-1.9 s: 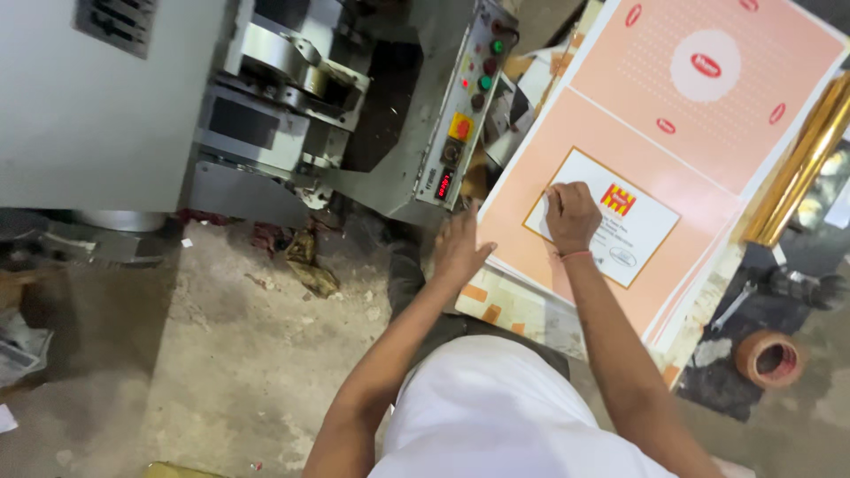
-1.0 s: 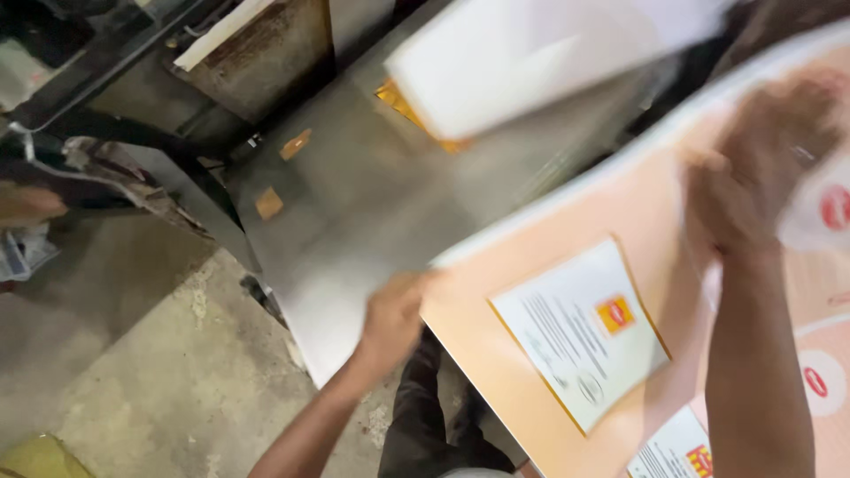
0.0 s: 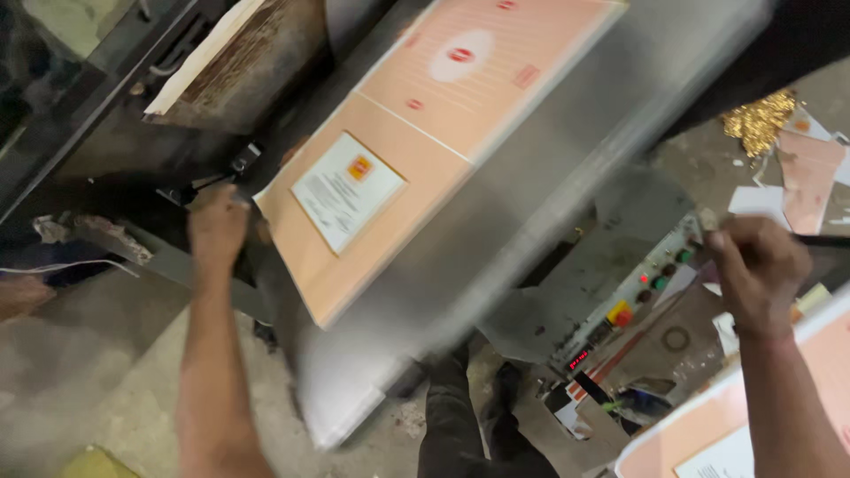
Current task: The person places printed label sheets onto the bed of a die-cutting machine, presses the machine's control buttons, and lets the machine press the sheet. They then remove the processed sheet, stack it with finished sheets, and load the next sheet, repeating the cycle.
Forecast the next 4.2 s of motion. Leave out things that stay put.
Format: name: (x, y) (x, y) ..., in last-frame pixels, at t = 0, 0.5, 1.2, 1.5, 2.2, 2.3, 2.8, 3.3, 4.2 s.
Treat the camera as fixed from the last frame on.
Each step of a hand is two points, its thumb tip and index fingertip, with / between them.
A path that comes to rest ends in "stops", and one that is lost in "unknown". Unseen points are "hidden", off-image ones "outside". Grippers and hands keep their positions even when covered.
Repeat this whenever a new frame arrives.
peach printed label sheet: (724, 432) (724, 432) (801, 419) outside (498, 192) (480, 202) (380, 118) stops
peach printed label sheet: hidden hidden hidden hidden (788, 419) (788, 419) (788, 419) (788, 419) (836, 449)
small white wad: (708, 219) hidden hidden hidden hidden hidden (713, 292) hidden hidden
left hand: (247, 202)/(235, 183) (467, 387)/(494, 372) (628, 447)/(639, 433) outside (328, 252)/(330, 231) (311, 252)/(309, 231) (209, 200)/(213, 183) (564, 438)/(573, 397) outside
right hand: (706, 239)/(713, 251) (690, 463)/(679, 443) (767, 430)/(755, 409) outside (443, 124)/(455, 89) (432, 124)/(443, 98) (725, 292)/(727, 301) (679, 470)/(681, 469) (840, 389)/outside

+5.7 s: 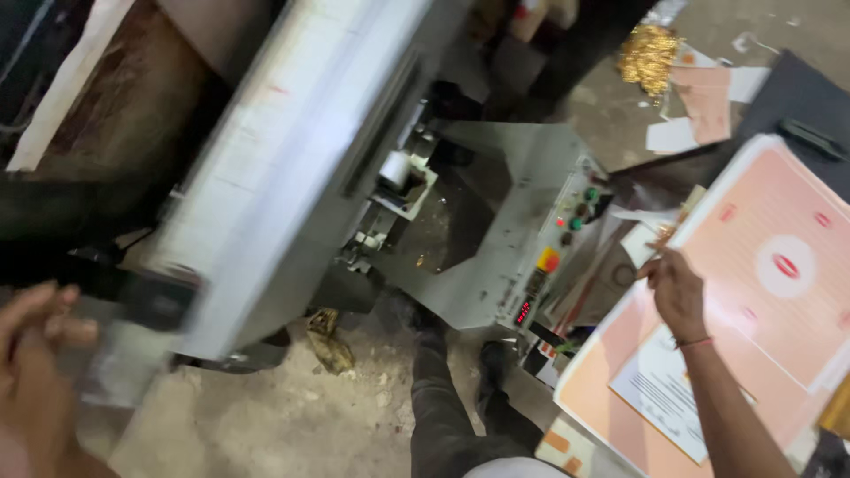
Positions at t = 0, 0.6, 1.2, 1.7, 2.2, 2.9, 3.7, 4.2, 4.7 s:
peach printed label sheet: (730, 319) (730, 319) (755, 339) (535, 175) (367, 178) hidden hidden (348, 92) hidden
peach printed label sheet: hidden hidden hidden (732, 314) (732, 314) (732, 314) (730, 351) (629, 272) (382, 179)
small white wad: hidden (637, 329) hidden hidden hidden (648, 360) hidden hidden hidden
left hand: (62, 315)/(86, 289) (551, 377)/(536, 333) (603, 457)/(636, 421) (338, 269)/(343, 246) (224, 273)/(214, 256) (302, 350)/(290, 321) (556, 381)/(562, 366) (423, 355)/(439, 324) (275, 275)/(273, 256)
right hand: (658, 258)/(646, 248) (638, 326)/(639, 327) (747, 269)/(774, 238) (452, 102)/(452, 51) (321, 126)/(312, 94) (657, 366)/(647, 356) (676, 336)/(673, 326) (631, 133)/(664, 70) (344, 132)/(349, 100)

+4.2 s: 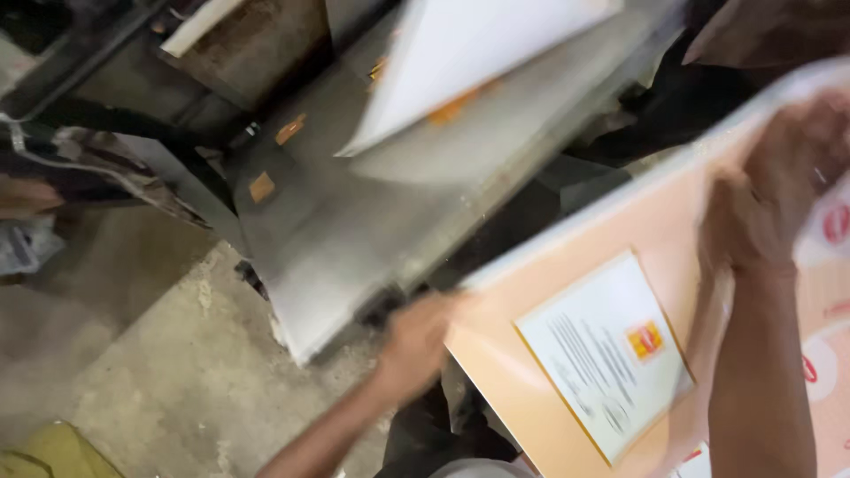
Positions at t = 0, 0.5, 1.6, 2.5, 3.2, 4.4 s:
peach printed label sheet: (691, 285) (462, 148) hidden (276, 75) (276, 75) hidden
peach printed label sheet: (823, 398) (823, 398) (705, 402) (745, 405) (510, 174) hidden
left hand: (449, 322)/(474, 296) (323, 219)/(327, 201) (525, 392)/(531, 360) (613, 453)/(650, 440) (339, 216)/(344, 201) (498, 381)/(509, 347)
right hand: (718, 172)/(770, 119) (431, 106)/(445, 79) (665, 422)/(661, 405) (774, 383)/(815, 372) (458, 103)/(470, 75) (626, 458)/(631, 458)

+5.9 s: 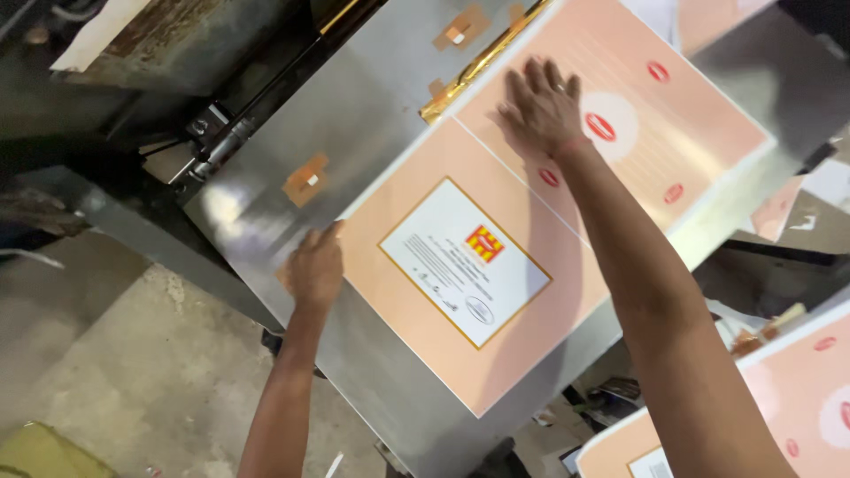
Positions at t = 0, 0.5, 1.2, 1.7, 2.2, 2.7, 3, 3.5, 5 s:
peach printed label sheet: (538, 197) (426, 142) hidden hidden (467, 120) hidden hidden hidden hidden
peach printed label sheet: (797, 425) (797, 425) (797, 425) outside outside (557, 225) (477, 187) (509, 179) (509, 179)
peach printed label sheet: hidden hidden hidden hidden hidden (759, 436) (759, 436) outside outside
small white wad: hidden (653, 209) (642, 456) hidden hidden hidden hidden hidden hidden
left hand: (335, 238)/(340, 217) (239, 187)/(225, 164) (545, 450)/(561, 396) (568, 414)/(583, 378) outside (350, 240)/(354, 217) (273, 246)/(271, 222) (240, 284)/(241, 237) outside
right hand: (487, 108)/(502, 65) (617, 192)/(629, 193) (645, 454)/(649, 458) (667, 410)/(669, 420) outside (495, 118)/(516, 70) (413, 96)/(421, 45) (703, 365)/(727, 338) outside

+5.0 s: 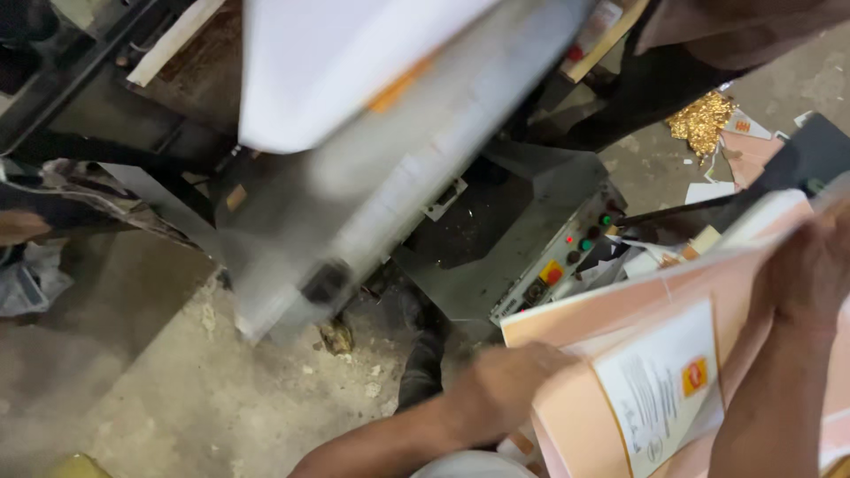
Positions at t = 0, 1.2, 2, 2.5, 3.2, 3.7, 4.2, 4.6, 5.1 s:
peach printed label sheet: (737, 339) (312, 133) hidden hidden hidden hidden hidden hidden hidden
peach printed label sheet: hidden (673, 356) (729, 388) (734, 397) (483, 169) (395, 153) hidden hidden hidden
peach printed label sheet: hidden hidden hidden hidden (660, 307) (660, 307) (697, 390) (699, 390) (711, 412)
small white wad: hidden (679, 245) (612, 369) hidden hidden hidden hidden hidden hidden
left hand: (546, 379)/(562, 359) (249, 196)/(249, 181) (530, 362)/(530, 323) (631, 454)/(665, 448) (336, 227)/(337, 212) (257, 202)/(249, 186) (295, 258)/(298, 225) (513, 337)/(507, 331) (548, 387)/(558, 376)
right hand: (787, 218)/(797, 190) (654, 224)/(665, 236) (614, 364)/(613, 367) (716, 353)/(745, 343) (431, 115)/(442, 78) (413, 83)/(419, 63) (663, 386)/(685, 365) (636, 372)/(660, 347) (669, 333)/(706, 313)

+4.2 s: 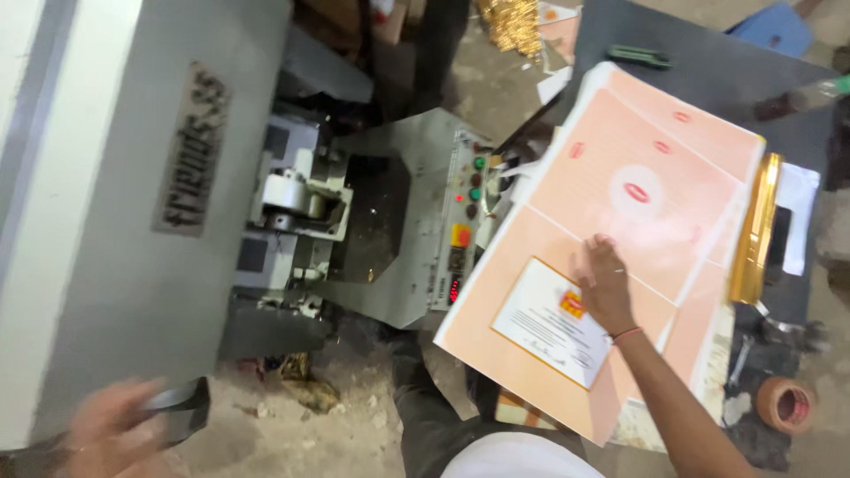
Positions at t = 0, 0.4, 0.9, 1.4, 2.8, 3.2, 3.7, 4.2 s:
peach printed label sheet: (598, 259) (599, 258) (602, 281) (327, 170) hidden hidden outside outside
peach printed label sheet: hidden hidden hidden (628, 236) (628, 236) (628, 236) (616, 231) (410, 169)
left hand: (179, 375)/(161, 341) (448, 301)/(441, 299) (486, 333)/(489, 319) (271, 306)/(268, 278) (235, 361)/(216, 341) (495, 344)/(468, 308) (508, 338)/(521, 314) (242, 305)/(237, 281)
right hand: (579, 267)/(584, 241) (555, 268)/(561, 237) (560, 223)/(576, 191) (328, 85)/(310, 15) (534, 315)/(540, 285) (550, 293)/(552, 297) (598, 191)/(623, 162) (305, 126)/(292, 75)

